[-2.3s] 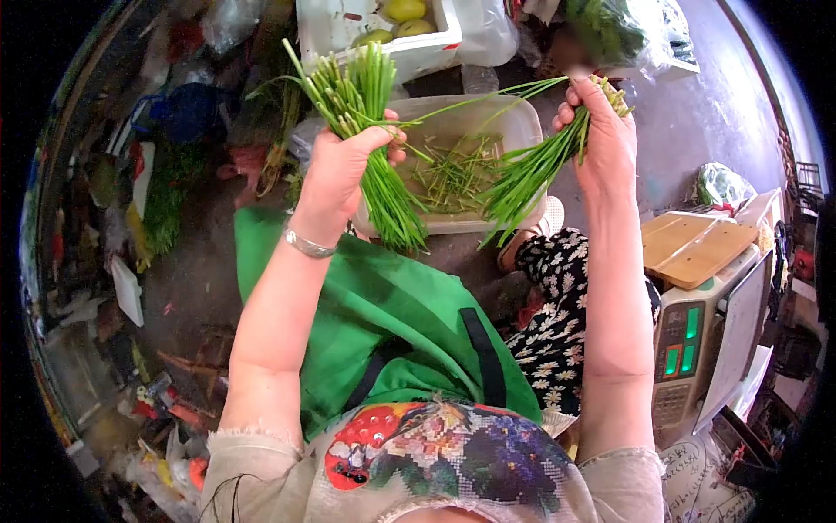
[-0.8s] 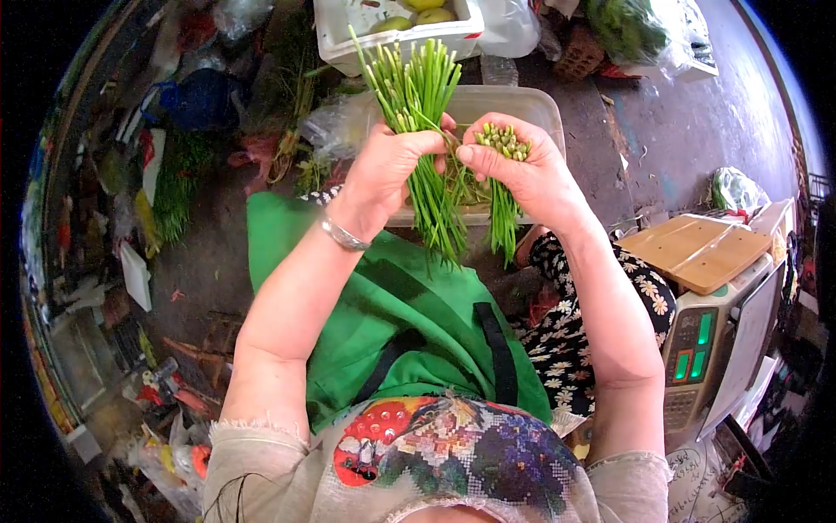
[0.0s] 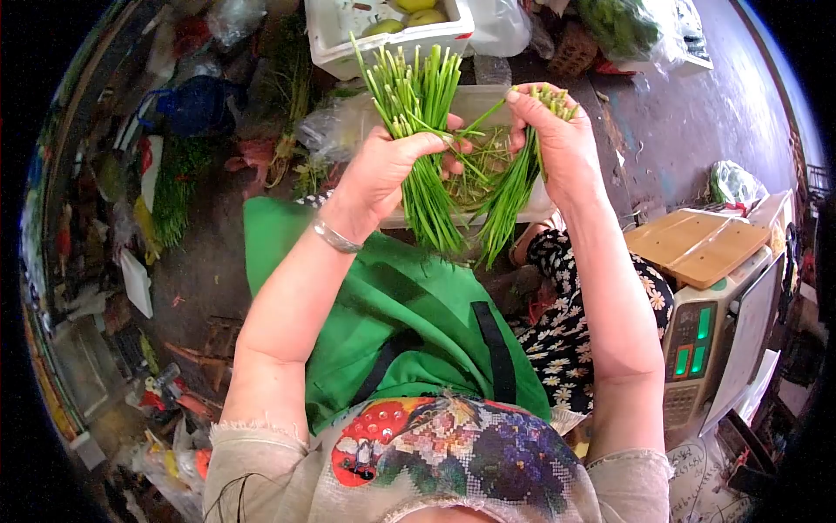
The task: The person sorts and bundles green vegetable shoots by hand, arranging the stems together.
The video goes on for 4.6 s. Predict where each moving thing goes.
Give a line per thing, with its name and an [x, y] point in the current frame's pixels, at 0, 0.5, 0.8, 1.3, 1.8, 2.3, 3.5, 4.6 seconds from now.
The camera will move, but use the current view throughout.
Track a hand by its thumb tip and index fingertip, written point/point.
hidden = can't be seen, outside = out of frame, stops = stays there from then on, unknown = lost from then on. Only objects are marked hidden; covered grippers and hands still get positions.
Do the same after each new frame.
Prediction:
bunch of green shoots: [419, 146] [405, 142] [428, 153] [415, 147] [409, 146] [389, 141] [414, 144] [411, 145]
bunch of green shoots: [525, 166] [543, 154] [519, 169] [523, 166] [517, 166] [560, 135] [520, 167] [537, 159]
left hand: [446, 141]/[458, 126] [432, 134]/[438, 119] [455, 147]/[464, 129] [444, 139]/[444, 116] [439, 142]/[437, 113] [416, 130]/[412, 103] [441, 134]/[448, 121] [434, 135]/[438, 114]
right hand: [512, 95]/[513, 96] [570, 70]/[563, 69] [496, 101]/[497, 96] [504, 97]/[510, 109] [504, 95]/[507, 101] [599, 66]/[596, 69] [508, 93]/[512, 102] [528, 83]/[529, 85]

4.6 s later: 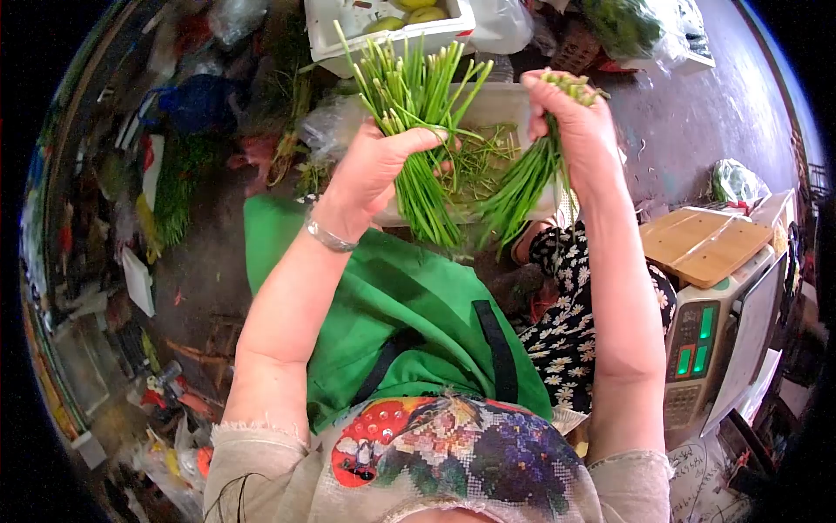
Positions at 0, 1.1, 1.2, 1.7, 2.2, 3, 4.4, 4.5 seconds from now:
bunch of green shoots: [413, 143] [399, 134] [407, 139] [431, 152] [407, 144] [416, 143] stops
bunch of green shoots: [539, 157] [540, 162] [538, 164] [525, 176] [558, 158] [544, 162] [528, 168] [534, 162]
left hand: [436, 132]/[440, 111] [419, 120]/[426, 105] [431, 127]/[436, 107] [454, 149]/[464, 123] [430, 130]/[434, 115] [438, 134]/[445, 113] stops
right hand: [531, 80]/[531, 82] [559, 73]/[553, 79] [543, 80]/[541, 87] [505, 98]/[508, 102] [573, 69]/[576, 78] [534, 81]/[542, 89] [513, 90]/[517, 90] [527, 82]/[530, 84]

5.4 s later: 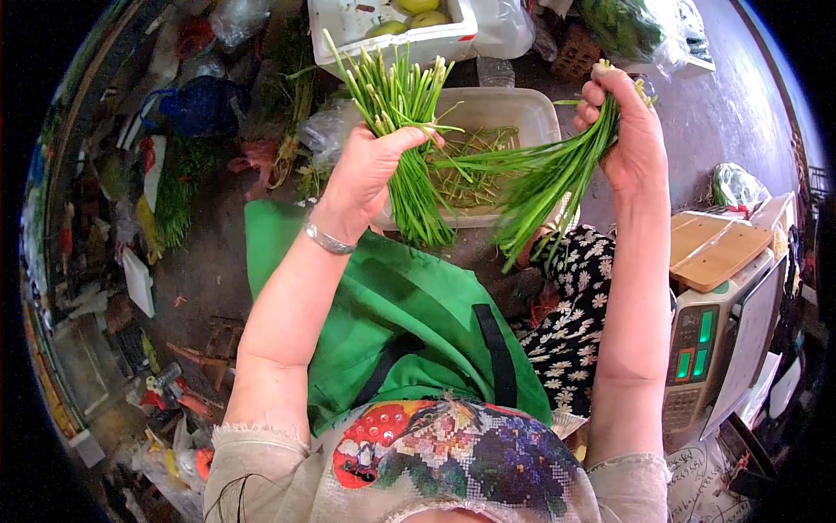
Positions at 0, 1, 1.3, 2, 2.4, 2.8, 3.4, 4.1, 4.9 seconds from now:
bunch of green shoots: [402, 144] [423, 149] [417, 147] [423, 150] [409, 148] [405, 146] [382, 141] [425, 135] [437, 147]
bunch of green shoots: [571, 160] [545, 167] [555, 158] [540, 160] [560, 148] [567, 146] [593, 140] [540, 160] [513, 175]
left hand: [427, 132]/[429, 113] [446, 143]/[450, 121] [441, 141]/[443, 119] [451, 146]/[452, 121] [440, 141]/[437, 118] [434, 141]/[431, 119] [404, 121]/[401, 101] [453, 161]/[450, 124] [449, 164]/[456, 147]
right hand: [600, 71]/[598, 78] [529, 87]/[537, 97] [536, 87]/[538, 77] [532, 84]/[537, 87] [578, 69]/[579, 71] [595, 64]/[591, 65] [631, 68]/[630, 70] [546, 80]/[548, 88] [493, 107]/[496, 105]

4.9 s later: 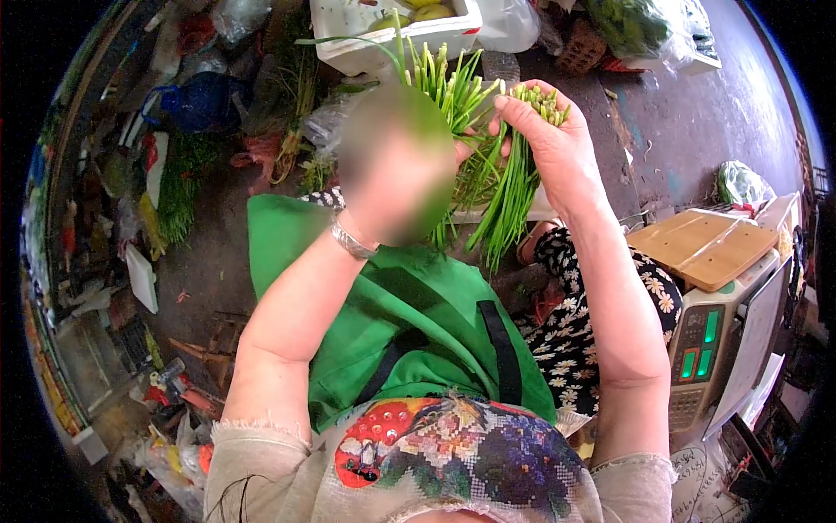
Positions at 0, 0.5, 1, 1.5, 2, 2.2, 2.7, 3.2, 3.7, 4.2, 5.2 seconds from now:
bunch of green shoots: [441, 141] [452, 143] [405, 138] [429, 144] [429, 146] [429, 147] [432, 151] [434, 153] [436, 155] [440, 161] [442, 167]
bunch of green shoots: [520, 170] [520, 172] [543, 157] [536, 158] [530, 162] [528, 161] [522, 162] [520, 162] [516, 164] [512, 168] [507, 176]
left hand: [454, 159]/[462, 141] [450, 161]/[458, 145] [443, 117]/[442, 99] [471, 146]/[469, 117] [470, 147]/[469, 119] [469, 150]/[467, 116] [467, 151]/[471, 129] [473, 162]/[474, 131] [470, 165]/[477, 135] [467, 172]/[481, 137] [469, 177]/[480, 150]
right hand: [500, 101]/[503, 99] [503, 103]/[504, 106] [537, 79]/[540, 81] [532, 82]/[534, 87] [516, 94]/[519, 100] [518, 91]/[520, 101] [512, 95]/[512, 102] [507, 101]/[505, 99] [504, 103]/[500, 101] [501, 111]/[494, 104] [493, 118]/[484, 112]

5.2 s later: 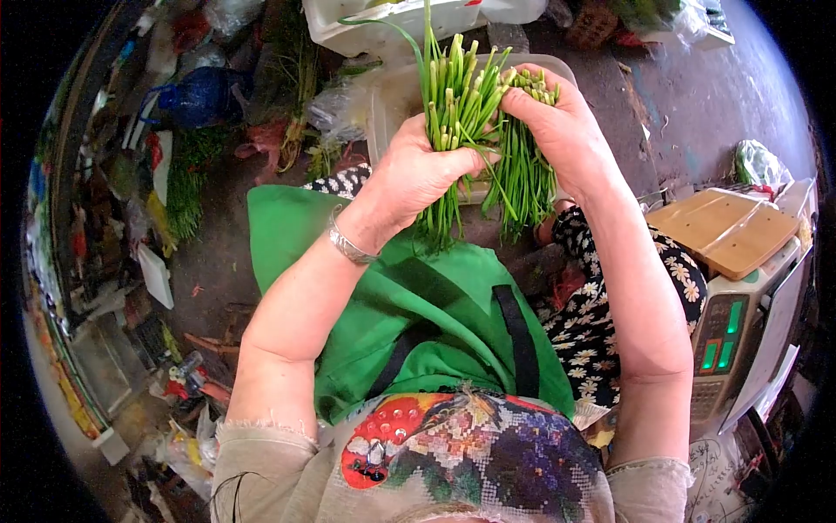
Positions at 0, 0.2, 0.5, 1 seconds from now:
right hand: [502, 89]/[492, 83] [497, 97]/[488, 93] [490, 104]/[480, 100] [493, 102]/[487, 100]

